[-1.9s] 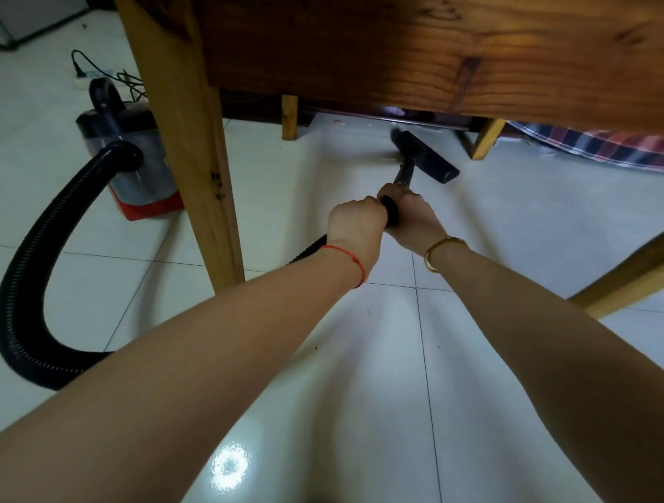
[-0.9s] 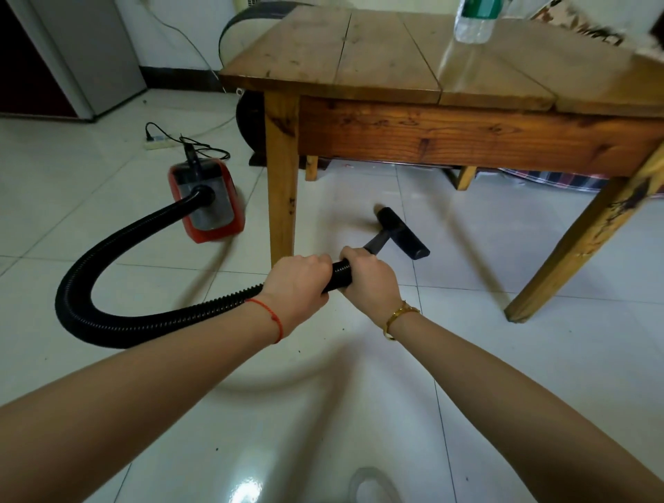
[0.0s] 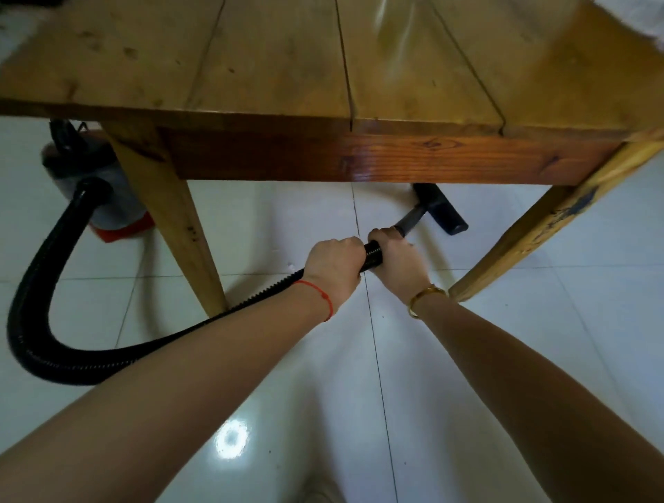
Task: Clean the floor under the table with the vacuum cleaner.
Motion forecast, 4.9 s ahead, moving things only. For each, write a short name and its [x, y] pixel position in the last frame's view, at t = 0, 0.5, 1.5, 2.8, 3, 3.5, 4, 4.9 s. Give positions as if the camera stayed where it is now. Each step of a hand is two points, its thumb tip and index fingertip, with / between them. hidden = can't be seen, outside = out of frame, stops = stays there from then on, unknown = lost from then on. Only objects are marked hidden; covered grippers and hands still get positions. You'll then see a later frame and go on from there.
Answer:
black vacuum hose with wand and floor nozzle: [371, 254] [307, 325] [407, 248] outside outside outside [435, 330] outside
left hand: [350, 260]/[350, 247] [269, 339]/[268, 317] [381, 247]/[376, 229] outside unknown
right hand: [371, 256]/[373, 247] [304, 331]/[307, 314] [388, 254]/[397, 252] outside outside outside/[186, 477] [412, 349]/[416, 327] outside

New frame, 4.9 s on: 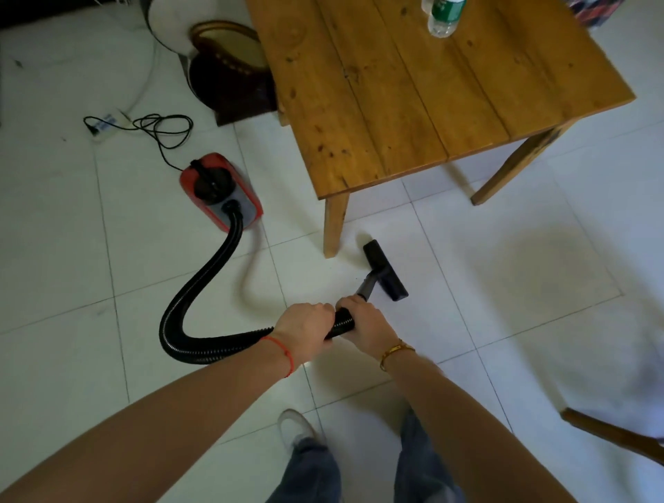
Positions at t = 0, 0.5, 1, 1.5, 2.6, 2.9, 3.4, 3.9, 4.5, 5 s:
black vacuum hose with wand and floor nozzle: [342, 320] [234, 344] [193, 303] [214, 195] [207, 125] [196, 148] [179, 178] [215, 128] [186, 130] [136, 186]
left hand: [329, 327]/[324, 314] [211, 355]/[211, 339] [170, 312]/[166, 301] [198, 198]/[194, 193] [199, 122]/[191, 124] [183, 144]/[178, 145] [157, 174]/[157, 168] [199, 122]/[196, 116] [170, 127]/[169, 116] [108, 170]/[126, 168]
right hand: [338, 326]/[339, 316] [236, 349]/[237, 341] [197, 306]/[197, 302] [216, 201]/[217, 200] [211, 135]/[208, 135] [200, 159]/[196, 156] [182, 190]/[181, 184] [219, 140]/[217, 136] [185, 141]/[185, 136] [134, 194]/[140, 180]

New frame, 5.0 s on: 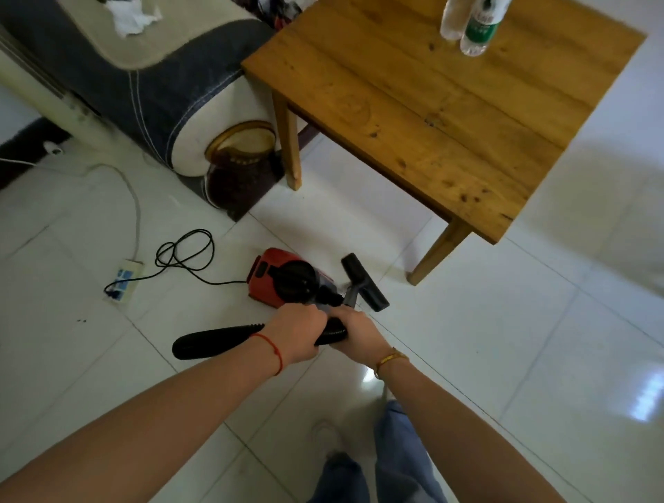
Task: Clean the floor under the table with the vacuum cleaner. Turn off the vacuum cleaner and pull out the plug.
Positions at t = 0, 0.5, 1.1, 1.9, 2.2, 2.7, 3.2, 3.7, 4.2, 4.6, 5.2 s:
black vacuum hose with wand and floor nozzle: [334, 330] [397, 381] [501, 365] [576, 272] [547, 287] [446, 317] [375, 315] [349, 289] [367, 272] [376, 259] [337, 269]
left hand: [317, 332]/[321, 319] [385, 384]/[384, 373] [504, 373]/[496, 359] [577, 272]/[569, 263] [542, 285]/[537, 272] [434, 308]/[436, 304] [362, 302]/[367, 297] [314, 263]/[315, 247] [250, 232]/[239, 219] [272, 273]/[266, 261] [303, 278]/[298, 263]
right hand: [326, 338]/[319, 321] [385, 387]/[386, 375] [486, 368]/[482, 356] [563, 278]/[559, 271] [528, 294]/[528, 286] [428, 327]/[431, 315] [360, 322]/[365, 310] [346, 304]/[350, 297] [351, 286]/[360, 275] [352, 265]/[366, 263] [309, 280]/[348, 256]

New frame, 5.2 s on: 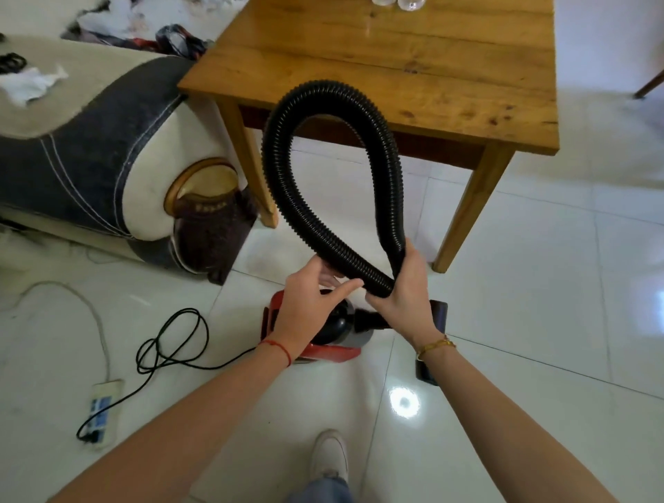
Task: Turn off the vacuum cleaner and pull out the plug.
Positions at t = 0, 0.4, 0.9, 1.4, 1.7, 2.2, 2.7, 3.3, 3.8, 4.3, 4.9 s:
red and black vacuum cleaner body: [327, 330] [327, 330] [327, 330] [327, 330] [319, 328] [284, 318] [236, 301] [236, 294] [233, 295] [233, 287] [233, 287]
black vacuum hose with wand and floor nozzle: [394, 254] [384, 254] [371, 251] [368, 252] [363, 248] [299, 212] [209, 177] [193, 177] [197, 177] [197, 198] [197, 198]
left hand: [360, 280]/[344, 265] [282, 329]/[283, 306] [277, 334]/[277, 314] [291, 328]/[284, 315] [317, 317]/[313, 304] [269, 300]/[269, 289] [213, 283]/[207, 272] [215, 272]/[207, 267] [202, 284]/[189, 265] [124, 342]/[108, 328] [71, 450]/[41, 449]
right hand: [361, 287]/[397, 237] [367, 272]/[383, 238] [362, 261]/[372, 238] [360, 261]/[368, 237] [356, 259]/[361, 237] [297, 224]/[296, 201] [210, 186]/[208, 165] [188, 196]/[191, 158] [169, 220]/[187, 154] [101, 286]/[85, 267] [78, 396]/[82, 385]

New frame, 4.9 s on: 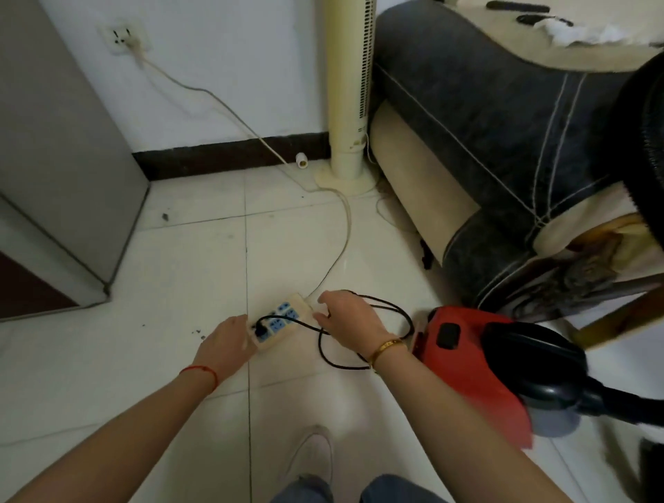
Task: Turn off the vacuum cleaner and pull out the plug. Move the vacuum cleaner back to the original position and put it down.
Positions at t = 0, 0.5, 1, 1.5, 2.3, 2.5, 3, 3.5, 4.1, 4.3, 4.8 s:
black power cord with plug: [358, 330] [361, 320] [362, 324] [356, 318] [348, 324] [350, 325] [352, 328] [346, 321] [437, 285] [481, 283] [492, 298]
left hand: [256, 338]/[245, 310] [259, 338]/[247, 317] [260, 341]/[250, 319] [259, 341]/[249, 317] [327, 321]/[324, 329] [318, 327]/[318, 337] [322, 342]/[320, 346] [328, 319]/[328, 324] [467, 292]/[461, 290] [529, 299]/[516, 292] [552, 364]/[562, 344]
right hand: [317, 311]/[323, 303] [264, 313]/[280, 314] [258, 316]/[263, 320] [261, 293]/[264, 298] [336, 305]/[344, 320] [359, 323]/[357, 328] [346, 341]/[343, 336] [347, 344]/[334, 329] [477, 293]/[468, 286] [564, 298]/[562, 300] outside

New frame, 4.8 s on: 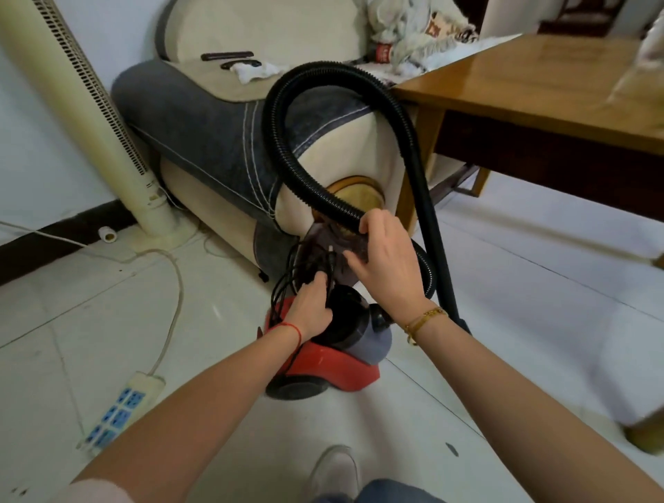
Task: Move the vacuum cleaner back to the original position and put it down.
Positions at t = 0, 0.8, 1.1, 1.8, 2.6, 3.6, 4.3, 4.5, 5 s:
red and black vacuum cleaner body: [330, 342] [328, 345] [329, 345] [328, 350] [264, 262] outside hidden hidden hidden
black vacuum hose with wand and floor nozzle: [420, 202] [420, 211] [420, 216] [395, 222] outside hidden hidden hidden hidden
black power cord with plug: [303, 278] [316, 278] [317, 277] [321, 271] outside hidden hidden hidden hidden
left hand: [326, 307]/[326, 290] [345, 304]/[344, 289] [341, 303]/[343, 287] [339, 301]/[343, 287] outside unknown
right hand: [349, 251]/[364, 233] [388, 245]/[429, 211] [405, 237]/[426, 223] [395, 241]/[396, 232] outside unknown

